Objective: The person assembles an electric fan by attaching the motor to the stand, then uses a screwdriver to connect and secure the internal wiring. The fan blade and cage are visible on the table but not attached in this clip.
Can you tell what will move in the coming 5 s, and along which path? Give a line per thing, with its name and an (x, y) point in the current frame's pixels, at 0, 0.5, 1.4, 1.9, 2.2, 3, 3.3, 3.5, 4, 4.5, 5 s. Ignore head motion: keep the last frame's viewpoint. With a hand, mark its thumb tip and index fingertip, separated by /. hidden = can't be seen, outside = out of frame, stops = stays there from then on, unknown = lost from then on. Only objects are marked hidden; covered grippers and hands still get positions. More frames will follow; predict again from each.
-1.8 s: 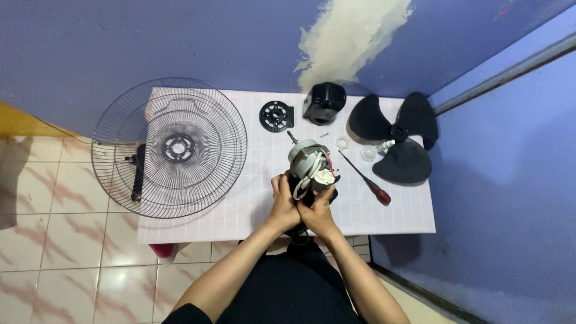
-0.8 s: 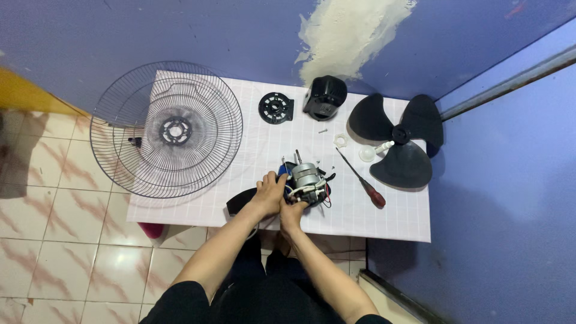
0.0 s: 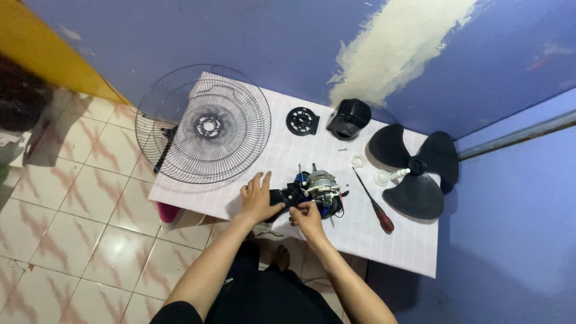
fan motor with black neck housing: (309, 192) (292, 189) stops
round wire fan cage: (207, 125) (212, 127) (240, 105) (354, 132) (392, 161) (375, 169) (375, 170) (376, 171) (377, 173) (387, 179) (387, 179)
left hand: (283, 206)/(267, 172) (170, 154)/(140, 152) (164, 139)/(159, 126) (280, 159)/(277, 146) (339, 183)/(336, 169) (339, 190)/(334, 178) (339, 189)/(332, 174) (343, 189)/(332, 175) (353, 195)/(340, 172) (347, 191)/(343, 165) (264, 178)/(255, 151)
right hand: (292, 209)/(298, 205) (282, 154)/(285, 152) (294, 145)/(303, 135) (417, 193)/(434, 181) (454, 223)/(472, 211) (434, 215)/(447, 203) (431, 215)/(445, 204) (431, 216)/(444, 205) (429, 213)/(451, 212) (406, 195)/(431, 181) (324, 183)/(342, 158)

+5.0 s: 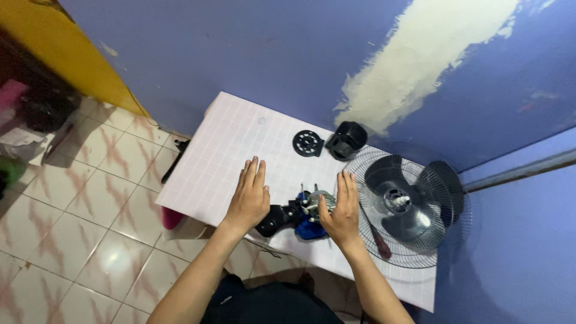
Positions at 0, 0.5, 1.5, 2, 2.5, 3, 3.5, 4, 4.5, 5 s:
black fan stand with square base and pole: (176, 157) (176, 157) (176, 157) (176, 157) (168, 154) (171, 157) (156, 155) (87, 128) (32, 109) (95, 134)
left hand: (266, 189)/(260, 163) (136, 164)/(128, 138) (88, 133)/(86, 113) (107, 138)/(114, 125) (142, 152)/(147, 142) (159, 161)/(163, 152) (137, 165)/(134, 158) (56, 145)/(63, 159) (17, 128)/(36, 137) (82, 142)/(94, 153)
right hand: (323, 197)/(341, 174) (208, 168)/(221, 143) (131, 130)/(142, 112) (158, 148)/(166, 140) (169, 160)/(181, 151) (174, 159)/(179, 156) (155, 149)/(159, 146) (72, 98)/(73, 100) outside (50, 66)/(63, 67)

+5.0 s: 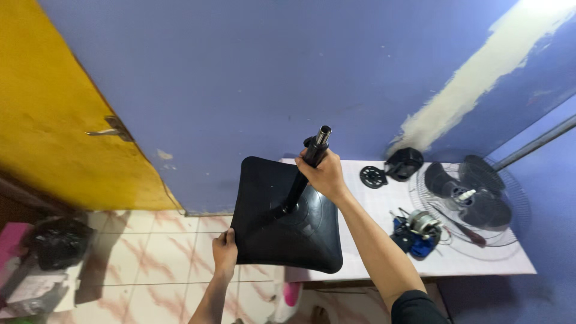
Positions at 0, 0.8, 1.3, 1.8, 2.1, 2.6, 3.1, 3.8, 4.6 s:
black fan stand with square base and pole: (288, 211) (335, 193) (329, 189) (328, 193) (328, 193) (345, 184) (346, 182) (351, 178) (344, 183)
left hand: (231, 230)/(237, 237) (286, 212)/(283, 213) (283, 211)/(279, 213) (289, 214)/(279, 211) (291, 214)/(282, 212) (364, 136)/(352, 128) (381, 122)/(370, 121) (372, 141)/(364, 125) (417, 242)/(394, 220)
right hand: (297, 158)/(303, 157) (353, 142)/(358, 141) (350, 143)/(353, 143) (343, 146)/(347, 146) (342, 146)/(346, 145) (365, 131)/(354, 127) (361, 133)/(350, 130) (392, 157)/(388, 146) (459, 226)/(454, 222)

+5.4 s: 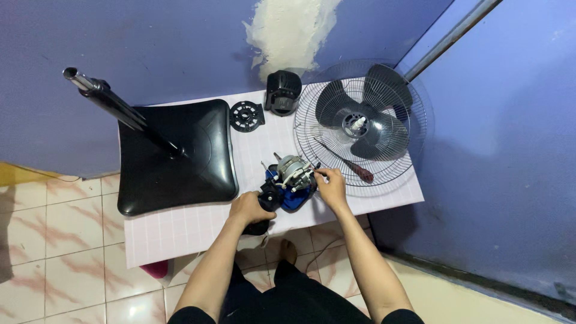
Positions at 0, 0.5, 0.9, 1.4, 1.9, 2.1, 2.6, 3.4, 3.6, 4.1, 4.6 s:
fan motor with black neck housing: (284, 182) (284, 181) (270, 172) (135, 163) hidden hidden hidden hidden hidden hidden hidden
left hand: (274, 217)/(260, 202) (274, 218)/(263, 203) (274, 215)/(257, 201) (224, 190)/(195, 175) (66, 139)/(21, 113) (28, 115)/outside (7, 45)/outside (70, 37)/(15, 6) (73, 37)/(22, 7) (72, 33)/(22, 3) (74, 35)/(14, 6)
right hand: (317, 174)/(318, 171) (312, 175)/(313, 174) (305, 164)/(305, 161) (238, 117)/(230, 99) outside outside outside outside outside outside outside

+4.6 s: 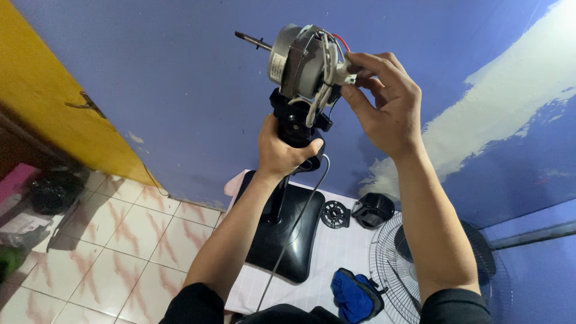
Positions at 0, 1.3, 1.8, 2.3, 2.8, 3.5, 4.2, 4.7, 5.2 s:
fan motor with black neck housing: (301, 86) (305, 89) (304, 91) (307, 97) (308, 94) (308, 95) (309, 96) (307, 94) (297, 98)
left hand: (319, 142)/(294, 114) (275, 168)/(267, 136) (274, 173)/(274, 156) (272, 172)/(274, 155) (267, 164)/(274, 154) (271, 168)/(273, 158) (271, 172)/(271, 158) (273, 175)/(274, 166) (277, 177)/(278, 165)
right hand: (342, 88)/(347, 55) (282, 162)/(308, 127) (281, 161)/(305, 129) (282, 166)/(308, 133) (280, 163)/(307, 128) (282, 163)/(305, 130) (280, 164)/(302, 133) (282, 164)/(296, 126) (282, 167)/(303, 128)

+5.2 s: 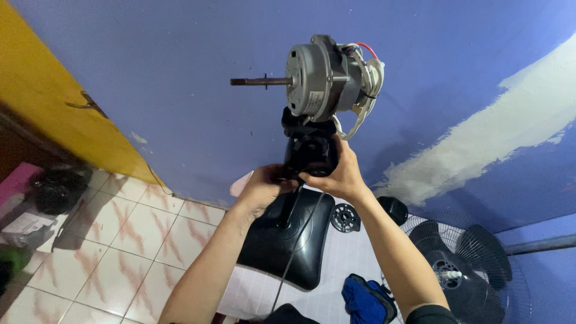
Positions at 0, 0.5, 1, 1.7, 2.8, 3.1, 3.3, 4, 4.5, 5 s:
fan motor with black neck housing: (320, 102) (331, 96) (333, 94) (329, 95) (320, 98) (312, 101) (309, 99) (317, 95) (324, 90) (338, 92)
left hand: (296, 185)/(296, 171) (316, 158)/(301, 137) (318, 154)/(301, 135) (314, 158)/(299, 138) (301, 158)/(301, 141) (305, 163)/(290, 145) (304, 161)/(290, 144) (277, 136)/(307, 142) (340, 151)/(299, 117) (351, 143)/(323, 116)
right hand: (303, 175)/(325, 133) (307, 172)/(325, 136) (305, 170)/(329, 139) (304, 172)/(328, 134) (300, 176)/(328, 145) (302, 175)/(320, 141) (302, 175)/(319, 140) (287, 170)/(328, 152) (350, 140)/(356, 127) (381, 107)/(393, 69)

